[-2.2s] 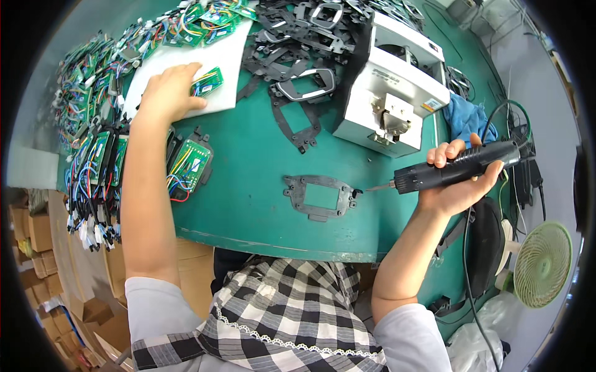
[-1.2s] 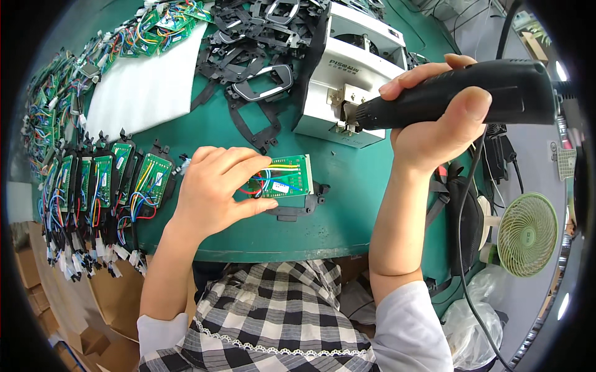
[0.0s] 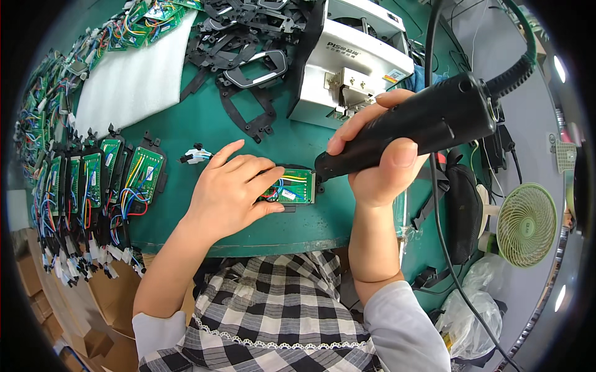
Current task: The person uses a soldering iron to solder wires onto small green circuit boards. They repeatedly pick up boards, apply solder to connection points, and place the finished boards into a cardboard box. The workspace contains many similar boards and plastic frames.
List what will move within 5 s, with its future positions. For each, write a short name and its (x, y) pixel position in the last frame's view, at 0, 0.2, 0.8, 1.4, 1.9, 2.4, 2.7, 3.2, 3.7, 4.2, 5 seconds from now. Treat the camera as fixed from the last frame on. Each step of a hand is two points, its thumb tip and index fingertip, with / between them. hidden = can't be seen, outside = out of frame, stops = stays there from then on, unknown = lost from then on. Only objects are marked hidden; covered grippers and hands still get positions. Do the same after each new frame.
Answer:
black electric screwdriver: (410, 128) (403, 128) (476, 101) (426, 150) (408, 180) (472, 117) (460, 87) (409, 101) (291, 79) (406, 88) (454, 101)
green circuit board with wires: (287, 186) (287, 186) (287, 181) (287, 179) (288, 179) (288, 179) (286, 177) (289, 178) (291, 178) (291, 178) (291, 172)
black plastic frame: (292, 189) (291, 188) (291, 183) (290, 181) (291, 182) (292, 181) (290, 179) (291, 180) (291, 181) (293, 181) (294, 176)
left hand: (280, 211)/(278, 172) (280, 210)/(279, 172) (278, 210)/(270, 163) (277, 206)/(269, 163) (278, 207)/(269, 163) (277, 205)/(257, 162) (278, 202)/(257, 163) (274, 200)/(263, 176) (273, 199)/(266, 180) (273, 199)/(261, 179) (270, 180)/(261, 170)
right hand: (406, 149)/(378, 95) (383, 186)/(355, 96) (535, 121)/(477, 51) (467, 178)/(416, 94) (411, 222)/(381, 125) (540, 141)/(485, 63) (518, 88)/(464, 38) (470, 109)/(401, 42) (281, 107)/(293, 51) (468, 94)/(397, 34) (511, 115)/(472, 51)

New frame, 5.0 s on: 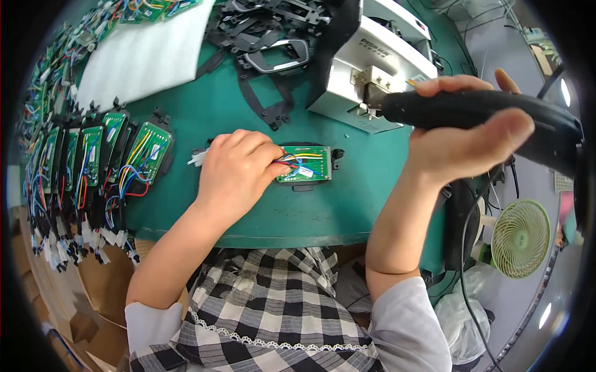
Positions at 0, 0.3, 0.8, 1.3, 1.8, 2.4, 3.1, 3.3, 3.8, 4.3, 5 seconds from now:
black electric screwdriver: (480, 112) (406, 132) (390, 139) (389, 146) (434, 142) (410, 148) (390, 134) (384, 137) (371, 156) stops
green circuit board with wires: (304, 164) (294, 160) (293, 158) (296, 156) (143, 127) (155, 141) (155, 141) (155, 141) (157, 136) (143, 192) hidden
black plastic frame: (306, 167) (297, 166) (297, 164) (299, 162) (146, 128) (158, 142) (160, 140) (160, 140) (167, 130) (156, 181) hidden
bunch of framed circuit boards: (88, 161) (88, 161) (88, 161) (88, 161) (88, 161) (88, 161) (88, 161) (88, 161) (88, 161) (88, 161) (85, 145)
left hand: (281, 170)/(274, 159) (280, 167)/(277, 157) (280, 162)/(278, 158) (282, 169)/(279, 152) (144, 155)/(114, 129) (153, 175)/(131, 143) (214, 227)/(207, 220) (216, 230)/(209, 220) (158, 182)/(137, 167) (142, 225)/(122, 206) (52, 151)/(53, 151)
right hand: (532, 131)/(496, 68) (445, 165)/(383, 70) (384, 191)/(358, 79) (407, 194)/(360, 84) (492, 144)/(454, 105) (443, 128)/(426, 124) (387, 123)/(421, 111) (381, 124)/(411, 107) (236, 196)/(236, 164) (155, 193)/(138, 186) (141, 226)/(147, 211)

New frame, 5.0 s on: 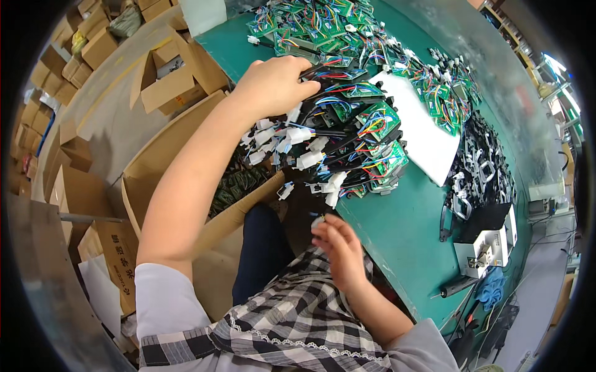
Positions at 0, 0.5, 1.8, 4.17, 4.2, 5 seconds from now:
bunch of framed circuit boards: (340, 126) (333, 129) (349, 151) (357, 157) (357, 157) (346, 153)
left hand: (318, 90)/(302, 82) (289, 87)/(277, 63) (325, 131)/(290, 99) (332, 183)/(332, 172) (331, 184)/(331, 173) (327, 135)/(284, 80)
right hand: (330, 228)/(327, 217) (361, 177)/(304, 179) (313, 170)/(302, 166) (345, 173)/(318, 168) (343, 173)/(317, 169) (340, 154)/(319, 147)

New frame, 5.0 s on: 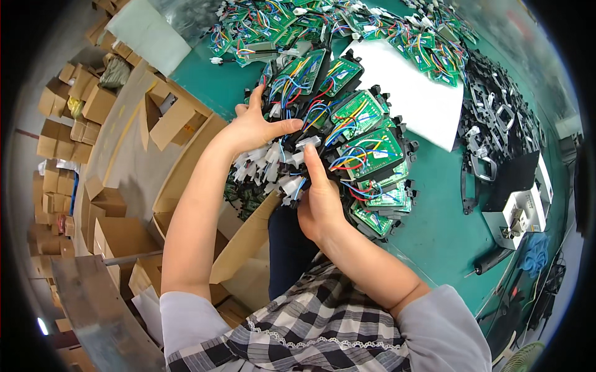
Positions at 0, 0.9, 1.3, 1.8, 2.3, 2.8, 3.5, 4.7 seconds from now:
bunch of framed circuit boards: (335, 139) (332, 139) (328, 142) (323, 145) (212, 163) (191, 195) (233, 209) (244, 211)
left hand: (303, 129)/(253, 87) (293, 126)/(252, 101) (292, 124)/(255, 108) (290, 136)/(261, 123) (194, 177)/(177, 155) (172, 213)/(170, 211) (225, 220)/(222, 226) (231, 233)/(228, 230)
right hand: (311, 147)/(297, 144) (304, 155)/(299, 160) (306, 157)/(289, 151) (304, 165)/(294, 155) (229, 195)/(226, 192) (188, 219)/(195, 222) (232, 221)/(236, 225) (265, 207)/(265, 197)

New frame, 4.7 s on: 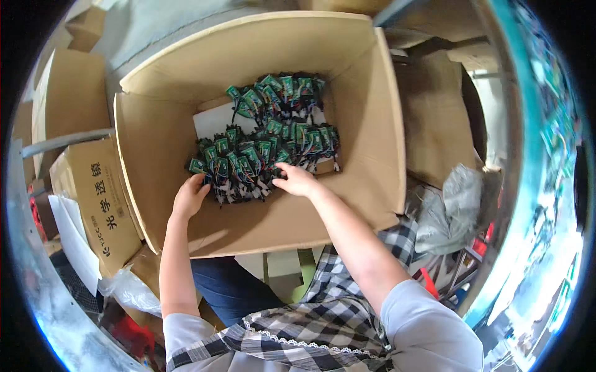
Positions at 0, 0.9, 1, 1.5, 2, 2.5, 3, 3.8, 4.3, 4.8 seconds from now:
white foam sheet: (514, 250) (514, 250) (514, 250) (514, 250) (514, 250) (514, 250) (517, 265) (536, 278) stops
green circuit board with LCD: hidden hidden hidden hidden hidden hidden (561, 197) (563, 195) (562, 213) (558, 212)
green circuit board with LCD: hidden hidden hidden hidden hidden hidden hidden (543, 244) (546, 226) hidden
left hand: (207, 186)/(202, 175) (486, 283)/(481, 270) (491, 267)/(483, 261) (489, 265)/(479, 267) (491, 273)/(485, 271) (548, 242)/(545, 217) (539, 233)/(551, 208) (550, 188)/(541, 179) (550, 200)/(545, 196) (546, 211)/(543, 189)
right hand: (274, 183)/(278, 164) (396, 359)/(405, 351) (402, 369)/(412, 361) outside (445, 366)/(455, 358) (514, 318)/(522, 311) (511, 275)/(521, 273) (539, 251)/(541, 250) (549, 217)/(546, 214) (549, 210)/(545, 202)

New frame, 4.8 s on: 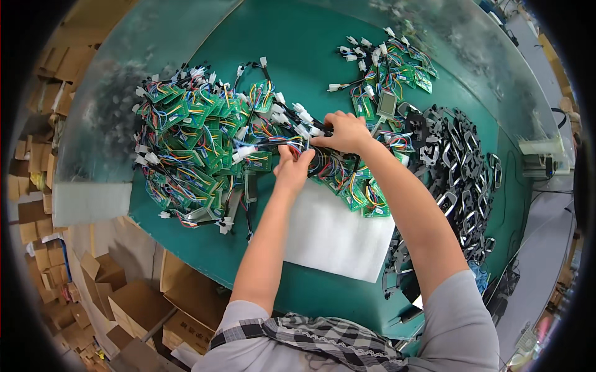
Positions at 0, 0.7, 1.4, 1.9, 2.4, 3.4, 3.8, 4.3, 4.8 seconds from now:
bunch of unframed wired circuit boards: (343, 169) (351, 178) (351, 235) (347, 235) (329, 231) stops
green circuit board with LCD: (296, 152) (317, 169) hidden hidden hidden hidden hidden hidden hidden
green circuit board with wires: hidden hidden (274, 139) (274, 139) (268, 135) (287, 150) (356, 229) (352, 234) (352, 234)
green circuit board with wires: (262, 97) (262, 97) (262, 97) (262, 97) (262, 97) (262, 97) (301, 118) (308, 126) (339, 106)
black plastic frame with silver rim: hidden hidden (410, 112) (410, 112) (410, 112) (410, 112) (410, 112) (411, 112) (433, 155)
left hand: (310, 153)/(293, 145) (308, 163)/(312, 152) (328, 265)/(329, 256) (325, 282)/(318, 280) (255, 189)/(246, 168) (269, 118)/(264, 105) (302, 134)/(294, 104) (297, 135)/(290, 116) (320, 118)/(302, 109)
right hand: (314, 144)/(328, 125) (333, 153)/(340, 139) (322, 244)/(318, 239) (316, 226)/(312, 214) (265, 153)/(269, 139) (304, 142)/(298, 124) (376, 234)/(370, 205) (396, 131)/(403, 104) (431, 177)/(436, 160)

